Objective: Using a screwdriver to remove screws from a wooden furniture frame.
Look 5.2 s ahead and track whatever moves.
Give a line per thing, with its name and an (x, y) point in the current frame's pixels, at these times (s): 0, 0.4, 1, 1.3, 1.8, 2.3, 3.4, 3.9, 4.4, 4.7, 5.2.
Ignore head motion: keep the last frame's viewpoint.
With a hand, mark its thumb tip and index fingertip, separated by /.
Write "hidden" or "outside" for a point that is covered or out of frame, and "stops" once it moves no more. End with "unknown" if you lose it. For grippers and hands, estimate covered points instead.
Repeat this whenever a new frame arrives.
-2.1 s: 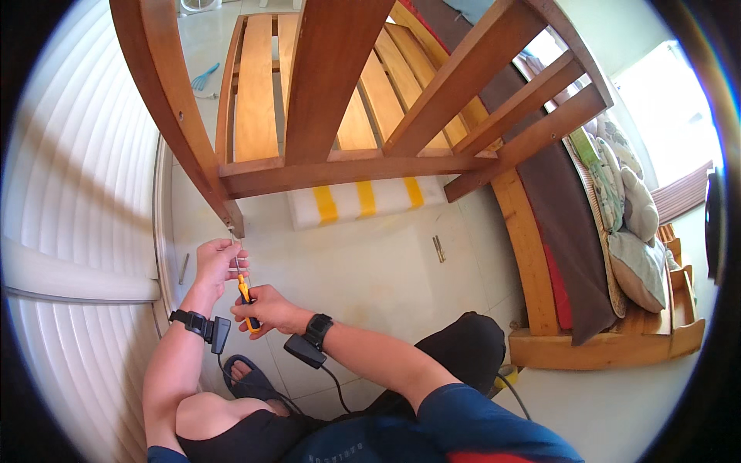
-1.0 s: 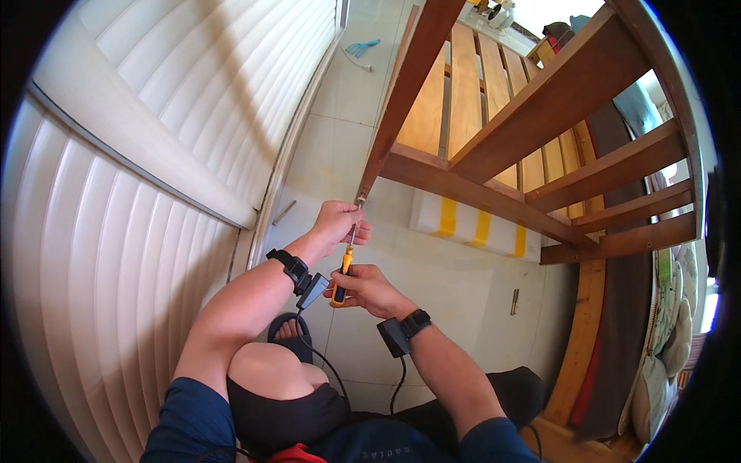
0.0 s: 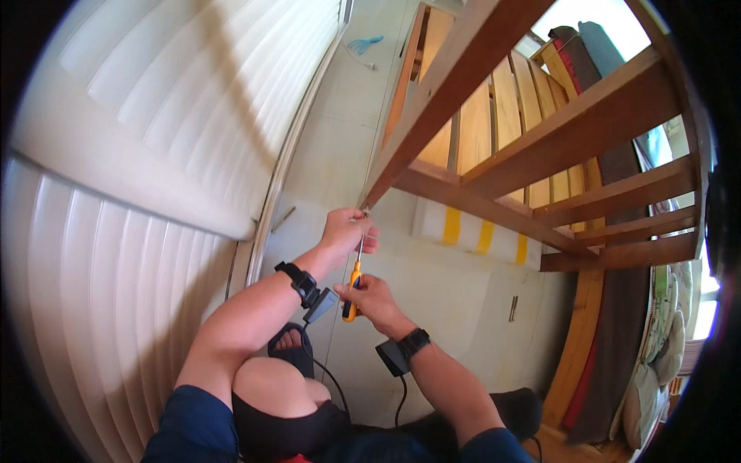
yellow and blue screwdriver: (355, 275) (350, 279) (331, 294) (353, 273) (365, 302) (369, 295) stops
long metal screw: (366, 212) (368, 217) (349, 230) (371, 206) (362, 211) (358, 212) (361, 213) (364, 212) (355, 259) (386, 266) (405, 276)
left hand: (371, 219)/(371, 223) (372, 222)/(373, 228) (355, 230)/(354, 237) (377, 212)/(375, 216) (361, 208)/(362, 217) (362, 177)/(358, 157) (446, 109)/(445, 95) (443, 107)/(445, 93) (444, 110)/(445, 96) (438, 99)/(441, 88) (430, 110)/(432, 78)
right hand: (340, 288)/(343, 290) (337, 290)/(343, 297) (319, 290)/(326, 298) (339, 274)/(347, 281) (354, 303)/(361, 306) (371, 227)/(360, 232) (357, 212)/(356, 219) (361, 210)/(354, 216) (350, 263)/(346, 270) (382, 279)/(377, 285) (451, 286)/(454, 287)

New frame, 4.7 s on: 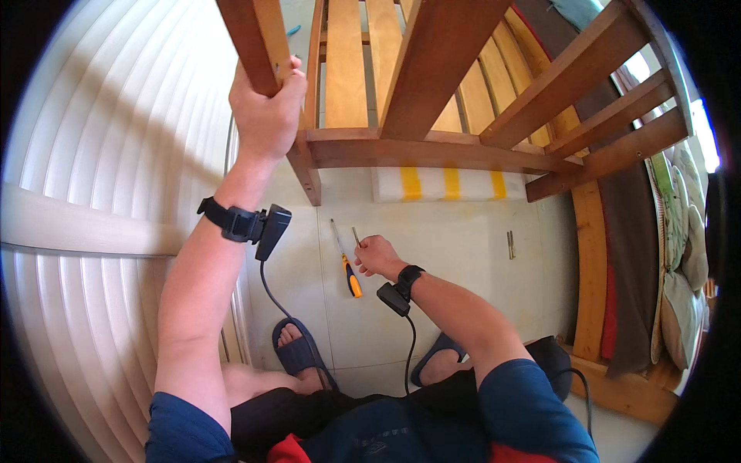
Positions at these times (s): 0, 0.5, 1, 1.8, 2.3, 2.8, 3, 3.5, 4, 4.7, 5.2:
long metal screw: (357, 238) (387, 248) stops
brown wooden slatted headboard: (504, 79) (504, 79) (536, 74) (578, 150) (616, 267) (634, 278) (644, 281) (661, 296) (659, 302) (653, 307) (649, 308)
left hand: (294, 74)/(294, 63) (292, 86)/(285, 58) (283, 102)/(274, 64) (288, 101)/(286, 59) (367, 117)/(386, 63) (496, 111)/(514, 77) (531, 115)/(546, 88) (595, 121)/(607, 101) (620, 136)/(622, 126) (624, 145)/(625, 136) (624, 161)/(626, 153)
right hand: (359, 252)/(357, 259) (431, 239)/(436, 239) (616, 121)/(631, 118) (651, 220)/(674, 220) (647, 349)/(666, 354) (629, 399)/(640, 412) (624, 407)/(632, 422) (628, 418)/(627, 438) (629, 417)/(624, 443) (624, 418)/(617, 443) (613, 420)/(607, 447)

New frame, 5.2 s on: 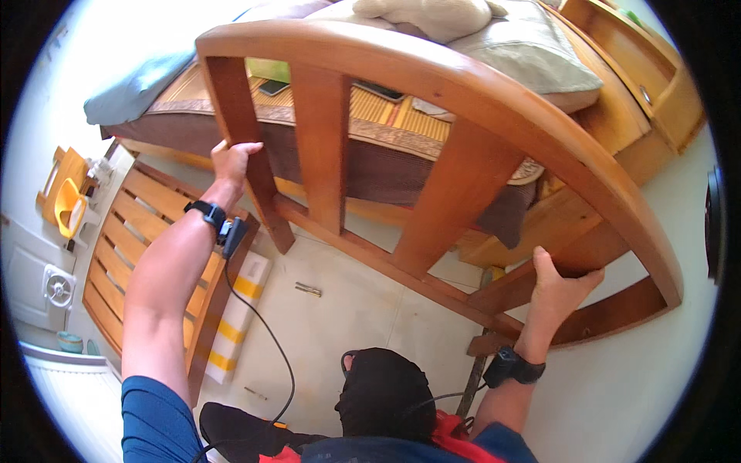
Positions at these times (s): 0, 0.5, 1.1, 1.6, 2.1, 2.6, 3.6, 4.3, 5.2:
brown wooden slatted headboard: (399, 174) (401, 166) (416, 176) (442, 187) (433, 195) (429, 183) (412, 193) stops
left hand: (259, 144)/(256, 136) (263, 144)/(261, 136) (263, 161)/(259, 154) (258, 162)/(257, 156) (273, 160)/(268, 152) (218, 261)/(218, 254) (171, 406)/(169, 407) (176, 402)/(185, 414) (188, 403)/(164, 388)
right hand: (548, 248)/(595, 248) (550, 234)/(591, 234) (546, 223)/(588, 222) (543, 217)/(587, 211) (562, 206)/(594, 200) (555, 205)/(585, 204) (314, 211)/(318, 190) (212, 329)/(206, 314) (221, 284)/(233, 281)

